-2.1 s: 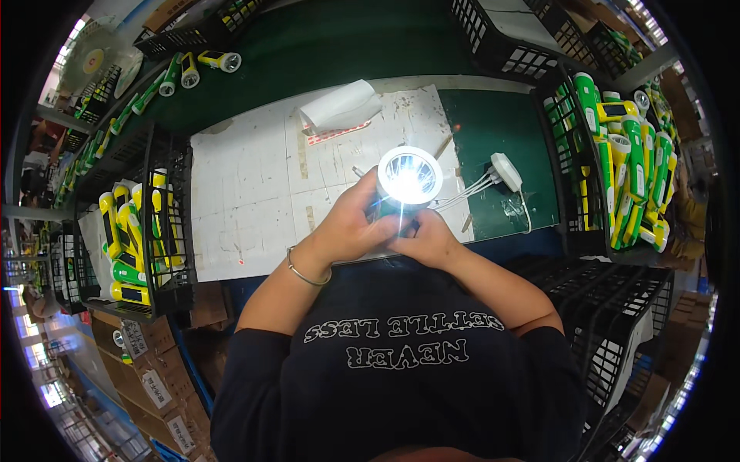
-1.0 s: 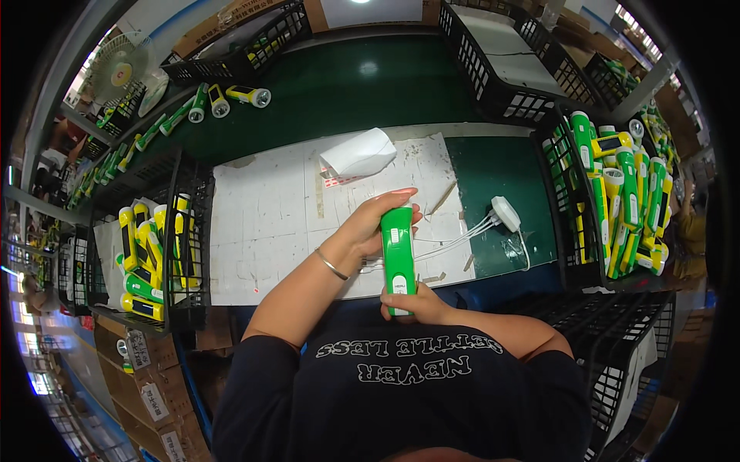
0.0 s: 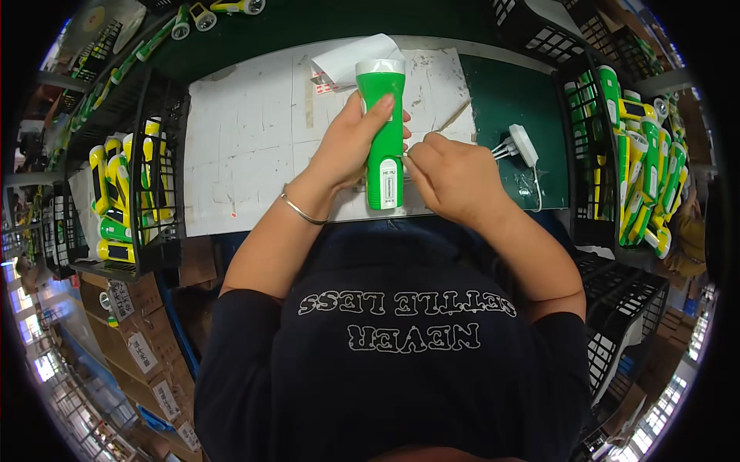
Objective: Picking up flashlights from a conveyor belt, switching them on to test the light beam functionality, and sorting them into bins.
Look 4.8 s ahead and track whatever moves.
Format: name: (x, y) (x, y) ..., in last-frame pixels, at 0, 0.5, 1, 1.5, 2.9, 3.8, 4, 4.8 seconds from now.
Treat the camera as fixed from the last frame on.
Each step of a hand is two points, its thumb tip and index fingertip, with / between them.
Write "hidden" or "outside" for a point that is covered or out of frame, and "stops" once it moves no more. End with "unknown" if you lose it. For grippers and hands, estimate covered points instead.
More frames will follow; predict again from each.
green and yellow flashlight: (384, 133) (353, 119) (365, 141) (367, 148) (253, 74) (119, 164) stops
green and yellow flashlight: (237, 6) (237, 6) (237, 6) (237, 6) (237, 6) (237, 6) outside outside
white charging cable: (456, 164) (456, 164) (456, 164) (456, 164) (404, 140) (399, 155) stops
thin metal pick: hidden hidden (431, 95) hidden (412, 128) hidden hidden hidden
left hand: (382, 93)/(394, 97) (322, 72)/(361, 87) (386, 118)/(383, 107) (321, 193)/(325, 161) (274, 109)/(234, 83) (209, 45)/(198, 19) (257, 15)/outside outside/(265, 1)
right hand: (413, 167)/(422, 164) (382, 196)/(406, 188) (404, 113)/(411, 107) (424, 159)/(407, 98) (397, 139)/(402, 139) (378, 192)/(375, 178) stops

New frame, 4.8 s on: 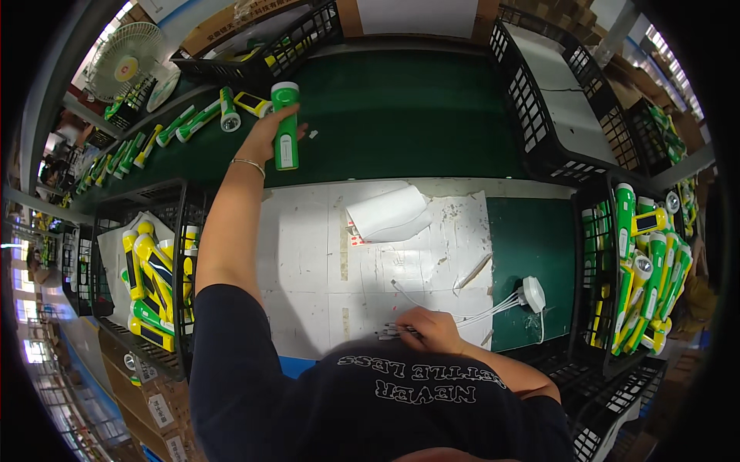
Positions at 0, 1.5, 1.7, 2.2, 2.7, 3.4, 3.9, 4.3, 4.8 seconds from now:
green and yellow flashlight: (286, 127) (408, 323) (407, 324) (411, 325) (392, 300) (405, 300) (398, 296) (389, 310) (388, 312)
left hand: (298, 105)/(299, 110) (400, 300)/(426, 278) (398, 304)/(427, 283) (410, 301)/(429, 284) (384, 265)/(407, 270) (406, 278)/(416, 266) (385, 261)/(406, 262) (410, 308)/(405, 271) (357, 339)/(360, 311)
right hand: (402, 333)/(400, 324) (422, 322)/(423, 313) (422, 323)/(425, 313) (423, 312)/(428, 289) (445, 307)/(440, 296) (418, 331)/(428, 328) (397, 336)/(418, 333) (432, 296)/(440, 283) (429, 328)/(423, 280)

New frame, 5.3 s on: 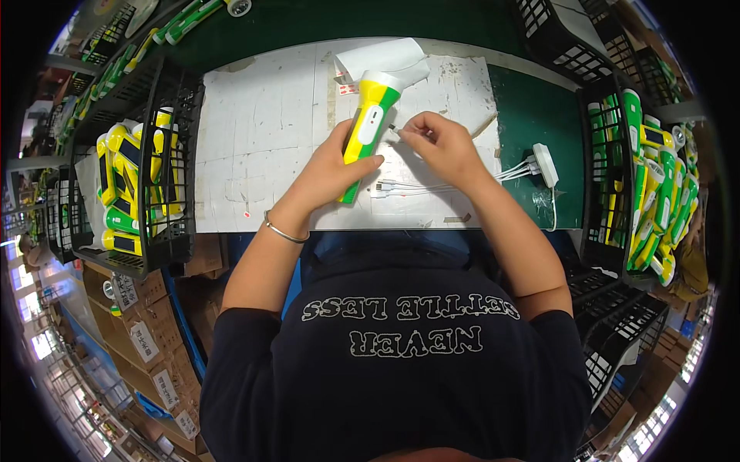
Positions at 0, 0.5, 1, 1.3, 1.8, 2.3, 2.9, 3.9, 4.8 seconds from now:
green and yellow flashlight: (368, 135) (396, 121) (145, 90) (114, 179) (128, 155) stops
green and yellow flashlight: outside outside outside outside outside outside (387, 110) (388, 140) (371, 160)
white charging cable: (407, 143) (433, 148) (430, 159) (412, 158) stops
thin metal pick: (412, 132) (438, 122) hidden hidden hidden hidden hidden (428, 119) (432, 150)
left hand: (382, 165)/(366, 129) (390, 155)/(378, 107) (183, 115)/(145, 106) (128, 182)/(113, 187) (274, 7)/outside outside (384, 76)/(402, 83) (379, 95)/(403, 110) (349, 180)/(366, 139)
right hand: (401, 138)/(405, 135) (418, 133)/(421, 140) (428, 148)/(427, 145) (402, 172)/(404, 154) (391, 202)/(388, 192) (392, 199)/(389, 188) (437, 176)/(438, 170) (401, 140)/(435, 150) (415, 182)/(407, 125)

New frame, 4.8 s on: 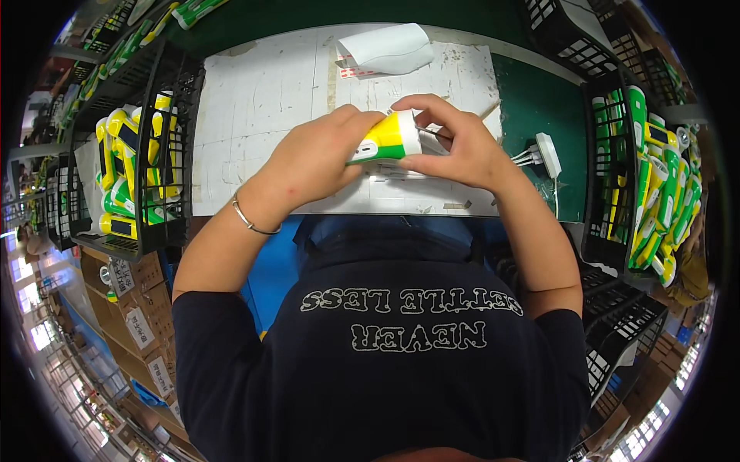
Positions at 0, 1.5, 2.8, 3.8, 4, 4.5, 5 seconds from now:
green and yellow flashlight: (370, 141) (394, 108) (118, 186) stops
green and yellow flashlight: hidden hidden outside (405, 106) (411, 114) (400, 114) (408, 117)
white charging cable: (445, 156) (431, 139) (481, 158) stops
thin metal pick: (432, 133) (441, 107) hidden hidden hidden hidden hidden
left hand: (347, 162)/(365, 121) (389, 146)/(379, 86) outside (396, 68)/(421, 81) (408, 79)/(425, 92) (396, 74)/(416, 87) (390, 68)/(419, 83)
right hand: (415, 165)/(408, 108) (415, 121)/(419, 128) (398, 173)/(398, 161) (404, 168)/(414, 171) (397, 184)/(415, 187) (415, 169)/(421, 174) (414, 174)/(430, 171)

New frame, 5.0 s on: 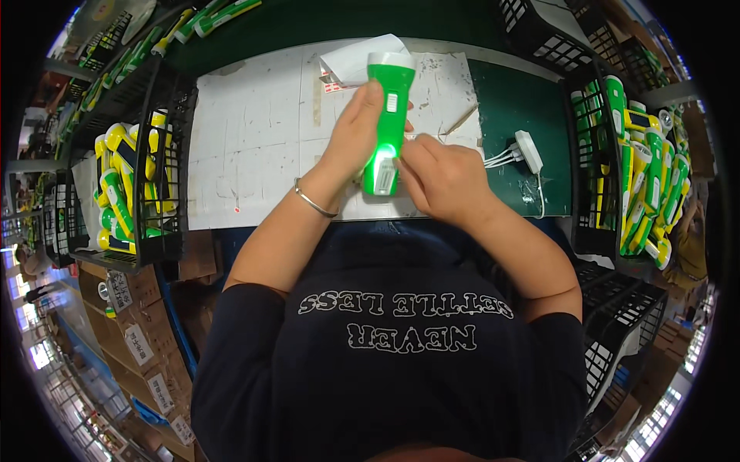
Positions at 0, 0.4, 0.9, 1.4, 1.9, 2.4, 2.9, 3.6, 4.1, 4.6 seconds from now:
green and yellow flashlight: (387, 125) (382, 117) (372, 133) (372, 139) (346, 132) (371, 111) (378, 115) (51, 199) hidden hidden
green and yellow flashlight: (227, 14) (227, 14) (227, 14) (227, 14) (227, 14) (227, 14) (227, 14) (227, 14) (227, 14) (258, 2)
white charging cable: (460, 158) (460, 158) (460, 158) (460, 158) (390, 136) (421, 148) (428, 153) (396, 135) (409, 147) (409, 147)
thin metal pick: hidden hidden (450, 96) (416, 111) (390, 124) (423, 111) (423, 110) hidden hidden hidden
left hand: (368, 79)/(398, 92) (370, 79)/(394, 89) (392, 114)/(394, 109) (314, 174)/(323, 141) (357, 155)/(341, 111) (370, 148)/(356, 92) (372, 154)/(362, 98) (58, 202)/(59, 192) (136, 94)/(111, 81) (232, 29)/(229, 15)
right hand: (396, 177)/(411, 174) (381, 155)/(411, 156) (419, 104)/(429, 98) (421, 161)/(414, 102) (380, 132)/(385, 126) (396, 126)/(402, 131) (397, 127)/(403, 135) (403, 138)/(406, 130) (379, 175)/(382, 162) (378, 182)/(379, 173)

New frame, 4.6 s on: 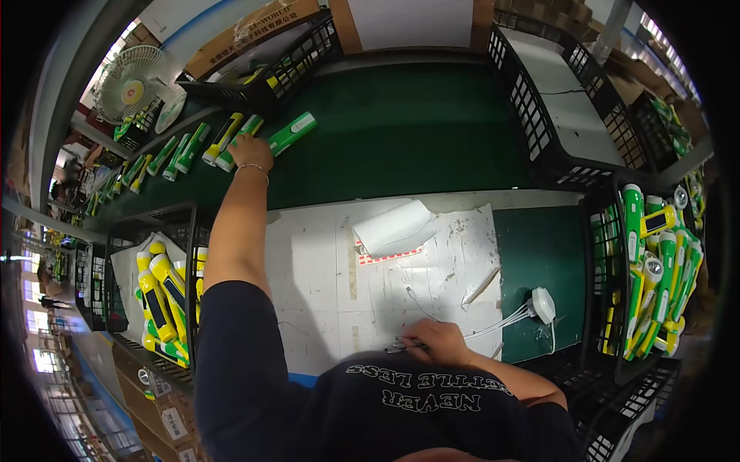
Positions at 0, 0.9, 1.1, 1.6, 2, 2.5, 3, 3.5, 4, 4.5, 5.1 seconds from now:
green and yellow flashlight: (286, 136) (405, 295) (408, 301) (418, 303) (398, 305) (397, 304) (404, 315) (382, 306) (404, 289) (373, 293) (141, 338)
white charging cable: (422, 308) (422, 308) (422, 308) (422, 308) (422, 308) (422, 308) (422, 308) (416, 297) (449, 324) (434, 316) (418, 301)
thin metal pick: hidden hidden hidden hidden hidden (453, 289) (430, 288) (412, 288) (447, 284) (441, 289) (439, 303)
left hand: (262, 156)/(258, 138) (402, 256)/(420, 257) (407, 263)/(427, 264) (421, 289)/(429, 282) (379, 262)/(411, 272) (403, 277)/(420, 283) (358, 345)/(364, 321) (384, 343)/(378, 297) (399, 328)/(390, 284) (375, 305)/(351, 271) (156, 302)/(142, 299)
right hand: (407, 343)/(408, 336) (453, 334)/(449, 330) (450, 336)/(446, 332) (433, 344)/(440, 343) (411, 379)/(432, 373) (429, 296)/(448, 303) (442, 344)/(440, 292) (407, 294)/(416, 278) (426, 303)/(427, 298) (422, 308)/(424, 305) (421, 308)/(422, 291)

